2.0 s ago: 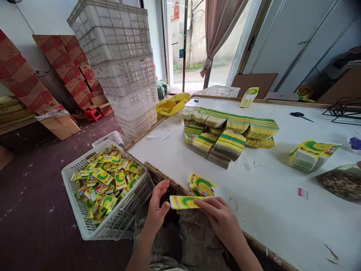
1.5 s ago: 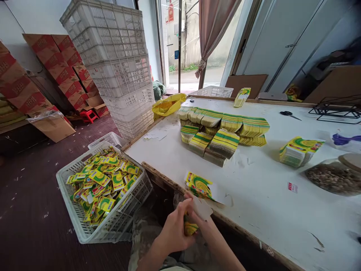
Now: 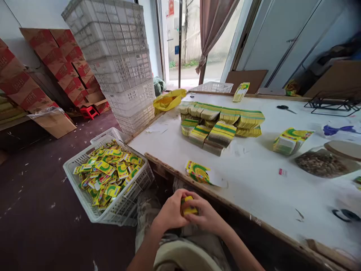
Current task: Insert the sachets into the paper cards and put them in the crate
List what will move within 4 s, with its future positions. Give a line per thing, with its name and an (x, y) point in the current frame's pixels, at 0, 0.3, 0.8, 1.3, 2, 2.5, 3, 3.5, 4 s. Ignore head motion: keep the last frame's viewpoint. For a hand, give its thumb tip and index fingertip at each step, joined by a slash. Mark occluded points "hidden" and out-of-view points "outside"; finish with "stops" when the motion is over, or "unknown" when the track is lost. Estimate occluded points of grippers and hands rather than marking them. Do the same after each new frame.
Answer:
yellow-green paper card: (202, 174) (202, 174) (200, 171) (175, 182) (171, 186) (180, 180) (201, 182) (187, 189) (193, 194)
left hand: (190, 218)/(190, 194) (189, 212)/(188, 186) (148, 176)/(140, 170) (177, 183)/(180, 176) (171, 182)/(169, 178) (167, 180)/(167, 175) (138, 176)/(147, 163) (165, 187)/(158, 167) (198, 215)/(187, 189)
right hand: (185, 213)/(181, 207) (186, 207)/(182, 190) (206, 178)/(205, 173) (185, 190)/(189, 181) (179, 195)/(177, 188) (194, 184)/(191, 185) (208, 188)/(206, 184) (199, 191)/(194, 189) unknown

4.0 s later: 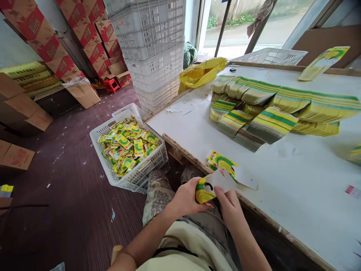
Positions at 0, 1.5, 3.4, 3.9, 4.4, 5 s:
yellow-green paper card: (211, 187) (194, 183) hidden hidden hidden hidden
yellow-green paper card: (225, 165) (225, 165) (225, 165) (225, 165) (209, 167) (185, 171)
left hand: (213, 210)/(205, 181) (193, 188)/(194, 170) (131, 149)/(129, 142) (131, 152)/(129, 147) (132, 153)/(131, 149) (184, 162)/(191, 166)

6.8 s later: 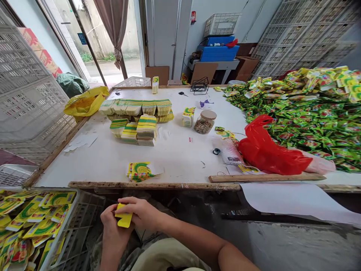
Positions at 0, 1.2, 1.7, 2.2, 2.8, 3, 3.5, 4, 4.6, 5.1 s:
yellow-green paper card: (142, 170) (141, 171) (106, 215) (124, 207) (132, 213) (122, 218) (126, 219) (37, 232) hidden hidden
yellow-green paper card: hidden hidden (141, 171) (141, 171) (141, 171) (141, 171) (141, 171) (141, 171) (111, 211) (114, 211)
left hand: (130, 217)/(117, 207) (114, 213)/(108, 203) (89, 221)/(106, 203) (107, 226)/(101, 199) (136, 220)/(129, 205) (134, 221)/(124, 205) (132, 227)/(126, 209) (66, 225)/(18, 233) (107, 212)/(114, 194) (108, 212)/(109, 206)
right hand: (128, 215)/(114, 213) (149, 177)/(147, 173) (115, 234)/(120, 215) (131, 203)/(129, 208) (127, 209)/(122, 195) (125, 224)/(116, 206) (136, 222)/(124, 223) (142, 184)/(140, 172) (125, 213)/(129, 200) (125, 207)/(126, 206)

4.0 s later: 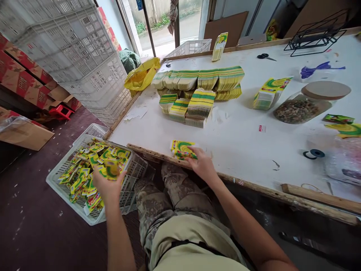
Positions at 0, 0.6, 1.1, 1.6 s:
yellow-green paper card: (184, 149) (157, 174) (159, 175) (167, 179)
left hand: (126, 171)/(103, 166) (155, 173)/(160, 162) (155, 174)/(155, 170) (171, 185)/(163, 169)
right hand: (185, 161)/(184, 149) (169, 180)/(172, 170) (169, 176)/(169, 175) (168, 182)/(170, 161)

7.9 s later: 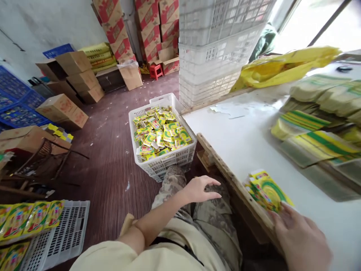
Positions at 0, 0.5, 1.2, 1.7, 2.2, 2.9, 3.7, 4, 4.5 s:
yellow-green paper card: (272, 192) (256, 190) (239, 194) (245, 205) (241, 209) (228, 196) (177, 129) hidden hidden
yellow-green paper card: hidden (287, 193) (287, 193) (287, 193) (287, 193) (287, 193) (287, 193) (282, 190) (231, 186)
left hand: (223, 198)/(222, 186) (240, 202)/(240, 186) (239, 190)/(234, 186) (238, 223)/(241, 195) (231, 220)/(241, 200) (223, 204)/(228, 187) (188, 143)/(176, 128) (227, 194)/(224, 176) (225, 180)/(225, 182)
right hand: (274, 210)/(281, 199) (260, 207)/(270, 208) (249, 207)/(248, 206) (252, 210)/(281, 201) (240, 208)/(246, 189) (237, 207)/(228, 198) (277, 206)/(287, 200) (270, 205)/(283, 204) (219, 205)/(228, 197)

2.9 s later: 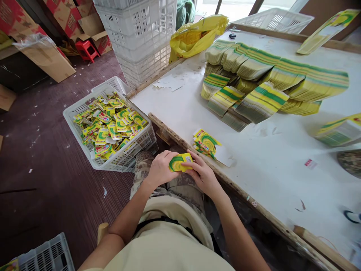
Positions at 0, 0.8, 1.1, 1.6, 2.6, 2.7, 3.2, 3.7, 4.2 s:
yellow-green paper card: (180, 163) (119, 120) hidden hidden hidden hidden hidden hidden hidden
yellow-green paper card: (209, 144) (209, 144) (207, 142) (169, 159) (192, 175) (192, 175) (180, 167) (181, 168) hidden
left hand: (179, 171)/(179, 156) (135, 130)/(117, 119) (179, 162)/(175, 148) (170, 153)/(174, 153) (192, 187)/(193, 161) (190, 187)/(192, 162) (182, 176)/(181, 160) (180, 175)/(184, 159) (166, 153)/(165, 147)
right hand: (187, 169)/(180, 165) (212, 153)/(216, 146) (207, 155)/(213, 151) (175, 174)/(179, 164) (189, 164)/(183, 154) (190, 165)/(184, 153) (184, 173)/(176, 165) (181, 174)/(179, 162) (211, 153)/(213, 147)

